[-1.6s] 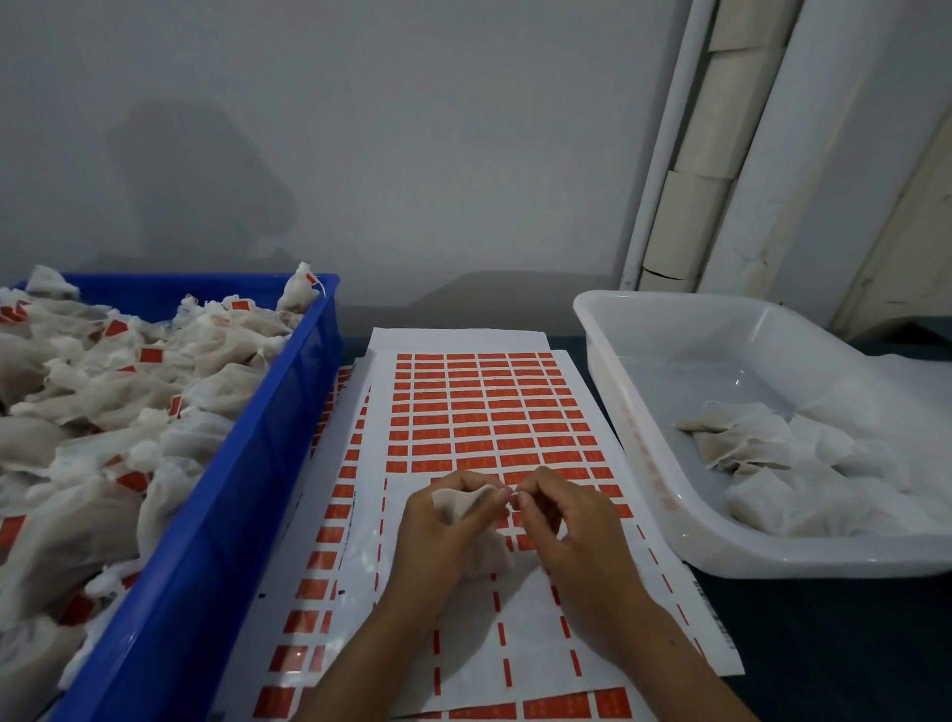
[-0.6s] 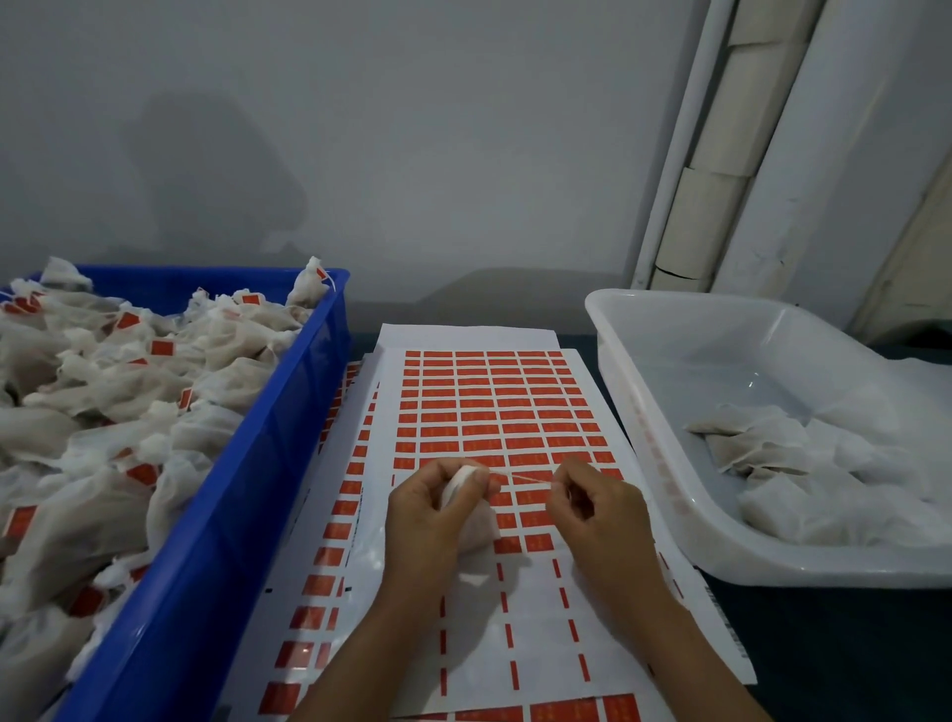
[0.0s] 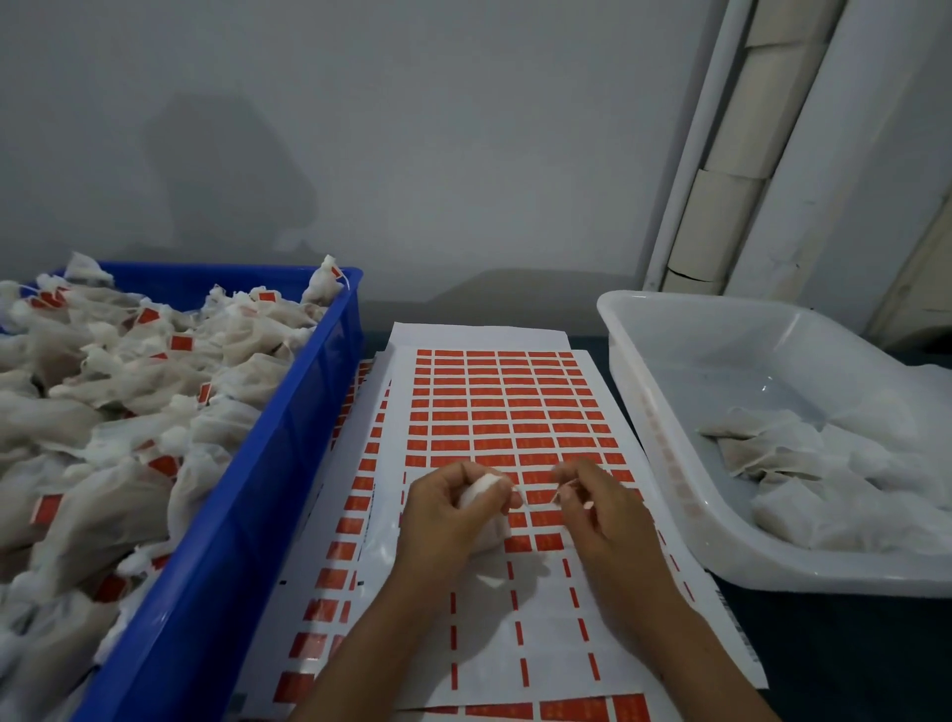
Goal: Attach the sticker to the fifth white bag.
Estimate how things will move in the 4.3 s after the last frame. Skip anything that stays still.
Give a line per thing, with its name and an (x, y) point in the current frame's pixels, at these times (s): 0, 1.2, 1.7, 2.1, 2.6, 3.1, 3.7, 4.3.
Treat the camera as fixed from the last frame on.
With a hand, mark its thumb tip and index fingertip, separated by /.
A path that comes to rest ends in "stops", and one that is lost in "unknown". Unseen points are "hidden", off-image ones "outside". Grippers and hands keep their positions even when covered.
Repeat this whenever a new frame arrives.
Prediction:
small white drawstring bag: (486, 515) (502, 532) (492, 528) (495, 522) (514, 523) stops
left hand: (508, 475)/(505, 481) (513, 473)/(521, 490) (492, 476)/(518, 486) (511, 483)/(530, 473) (510, 483)/(526, 462) (513, 486)/(515, 462) (512, 482)/(506, 463) (514, 487)/(511, 471)
right hand: (557, 486)/(545, 473) (543, 488)/(542, 495) (536, 493)/(536, 494) (527, 494)/(514, 480) (534, 502)/(515, 492) unknown

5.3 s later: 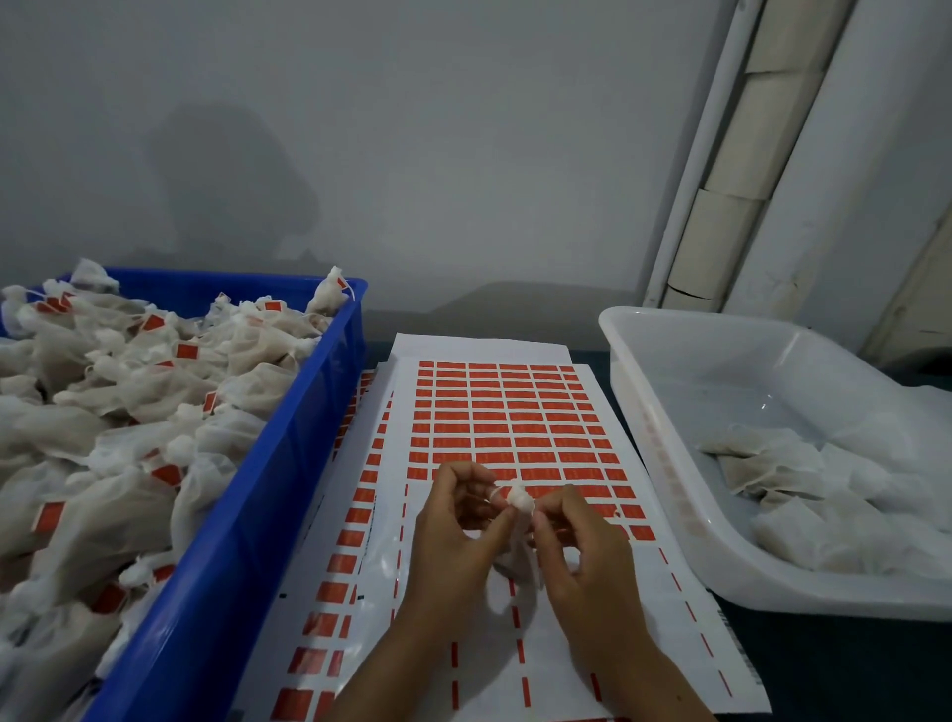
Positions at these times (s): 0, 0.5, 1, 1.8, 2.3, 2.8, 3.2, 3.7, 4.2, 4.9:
small white drawstring bag: (515, 539) (508, 533) (514, 529) (514, 549) (520, 544) (521, 553) stops
left hand: (526, 506)/(496, 479) (516, 500)/(507, 502) (524, 508)/(529, 492) (518, 510)/(524, 499) (525, 505)/(525, 503) (518, 505)/(518, 506) (520, 504)/(520, 505) (526, 514)/(525, 518) (529, 511)/(528, 513) (548, 534)/(535, 510)
right hand: (523, 523)/(524, 509) (511, 531)/(503, 507) (524, 516)/(517, 509) (524, 518)/(514, 521) (532, 502)/(529, 478) (522, 514)/(519, 505) (532, 509)/(519, 511) (531, 515)/(523, 514) (536, 503)/(531, 506) (525, 516)/(531, 489)

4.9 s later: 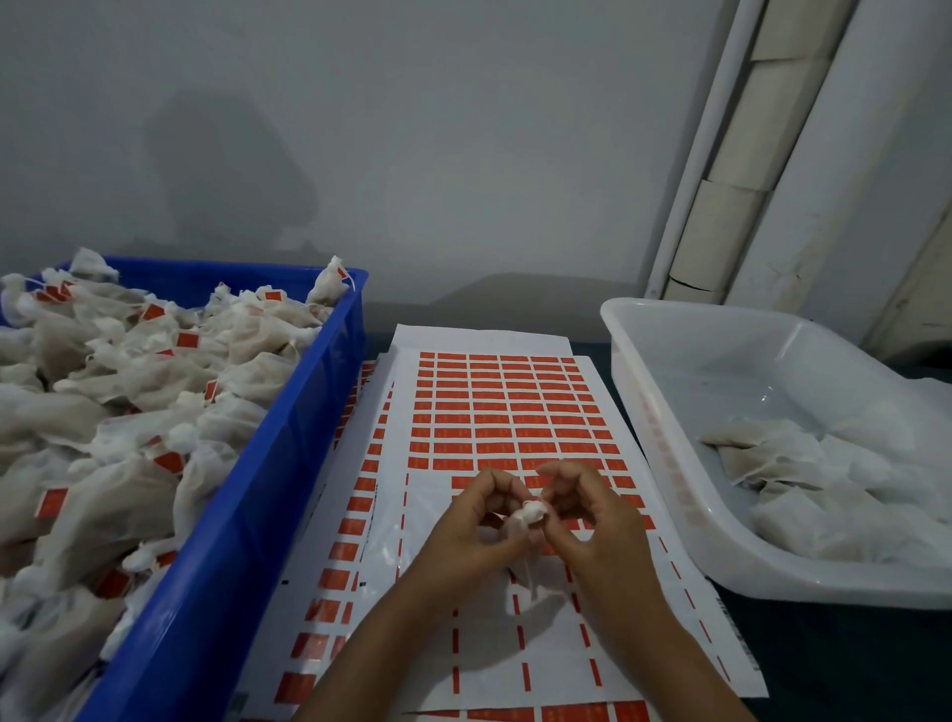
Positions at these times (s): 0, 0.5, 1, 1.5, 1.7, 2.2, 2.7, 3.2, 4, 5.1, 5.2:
small white drawstring bag: (524, 545) (518, 555) (502, 553) (506, 555) (506, 558) (509, 554) (500, 551) (475, 541) (392, 487) (416, 469) (415, 468)
left hand: (549, 522)/(536, 499) (534, 501)/(533, 501) (515, 491)/(521, 496) (522, 497)/(524, 497) (524, 499)/(524, 499) (519, 488)/(516, 498) (518, 492)/(515, 510) (489, 493)/(489, 516) (408, 483)/(386, 463) (475, 477)/(430, 464) (465, 477)/(432, 462)
right hand: (526, 504)/(532, 478) (526, 511)/(544, 493) (519, 522)/(516, 495) (518, 520)/(513, 523) (521, 516)/(519, 530) (539, 504)/(541, 511) (532, 508)/(534, 511) (526, 512)/(524, 521) (482, 561)/(511, 500) (459, 551)/(469, 499) (461, 548)/(473, 492)

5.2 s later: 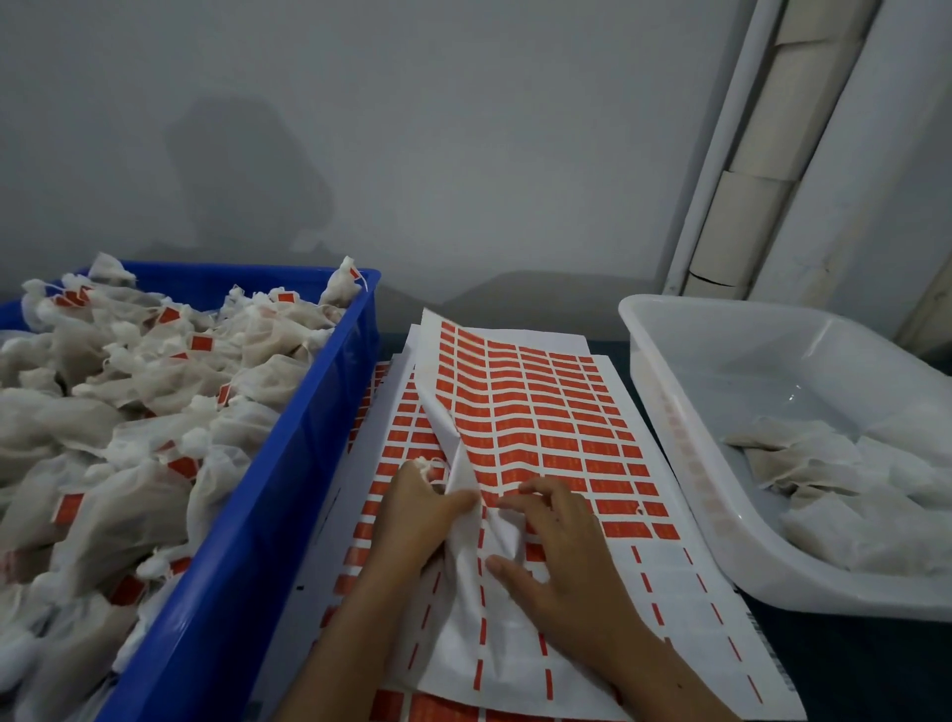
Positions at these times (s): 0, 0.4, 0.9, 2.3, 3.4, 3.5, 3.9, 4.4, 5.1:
small white drawstring bag: (430, 472) (426, 482) (422, 479) hidden (480, 538) (486, 541) (488, 543) (490, 553) (505, 553)
sheet of red stickers: (541, 469) (540, 464) (528, 458) (511, 463) (520, 459) stops
red sticker: (503, 496) (498, 491) (479, 485) (513, 485) (544, 482) (549, 482) (569, 477) (576, 478) (559, 485)
left hand: (481, 481)/(447, 466) (476, 475)/(457, 464) (483, 470)/(460, 455) (429, 498)/(362, 462) (480, 466)/(502, 499) (482, 462)/(500, 483) (499, 466)/(505, 485) (494, 468)/(502, 482) (502, 476)/(508, 472)
right hand: (478, 556)/(490, 497) (486, 546)/(498, 486) (469, 485)/(486, 469) (539, 464)/(535, 473) (559, 479)/(549, 480) (568, 481)/(557, 484) (582, 481)/(569, 475) (590, 481)/(574, 475) (563, 493)/(565, 487)

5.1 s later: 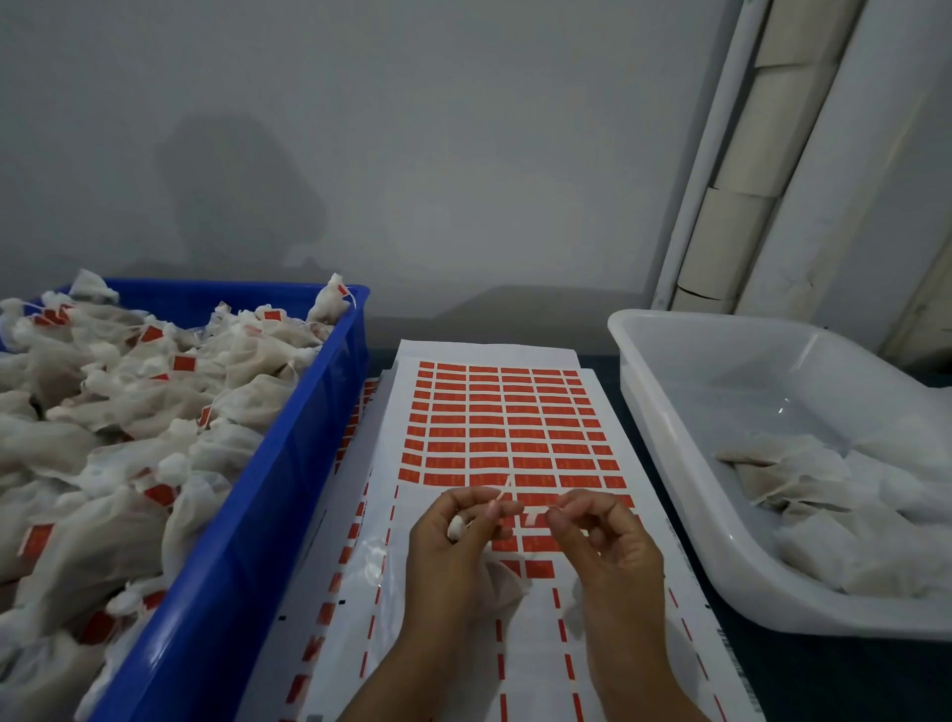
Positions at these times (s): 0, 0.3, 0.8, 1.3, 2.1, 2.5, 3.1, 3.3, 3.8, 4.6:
small white drawstring bag: (495, 578) (502, 583) (510, 588) (511, 590) (511, 588) (513, 587) (513, 587) (514, 588) (498, 586) (498, 591)
red sticker: (547, 512) (535, 509) (528, 517) (529, 519) (536, 518) (535, 516) (537, 517) (537, 515) (527, 512) (532, 523)
left hand: (492, 497)/(497, 493) (503, 500)/(509, 497) (512, 508)/(518, 508) (521, 510)/(524, 510) (513, 507)/(532, 511) (522, 516)/(523, 508) (520, 512)/(516, 509) (528, 517)/(515, 507) (509, 506)/(504, 497) (517, 516)/(516, 508)
right hand: (553, 516)/(555, 509) (549, 516)/(557, 496) (533, 516)/(544, 515) (533, 515)/(547, 518) (540, 513)/(554, 520) (542, 512)/(558, 521) (542, 513)/(558, 521) (539, 515)/(555, 524) (564, 497)/(549, 502) (553, 513)/(543, 520)

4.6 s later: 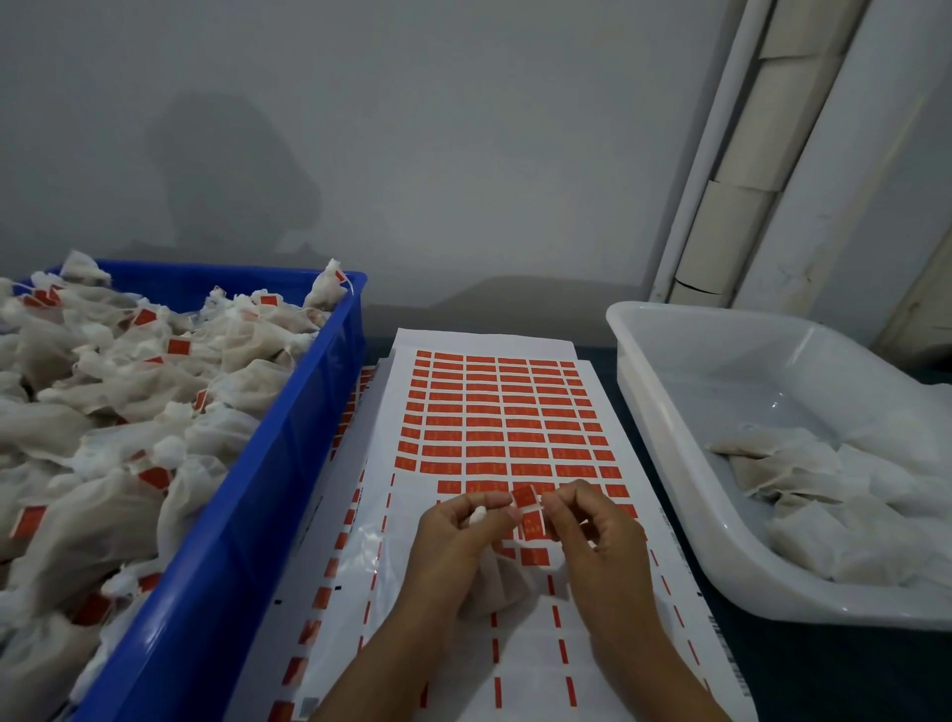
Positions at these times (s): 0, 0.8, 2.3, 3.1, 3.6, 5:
left hand: (513, 503)/(512, 496) (511, 503)/(513, 493) (503, 497)/(508, 496) (520, 501)/(520, 507) (519, 502)/(524, 506) (532, 512)/(528, 515)
right hand: (550, 500)/(539, 508) (532, 505)/(536, 507) (544, 511)/(537, 508) (540, 514)/(538, 516) (536, 509)/(540, 522) (530, 520)/(540, 514)

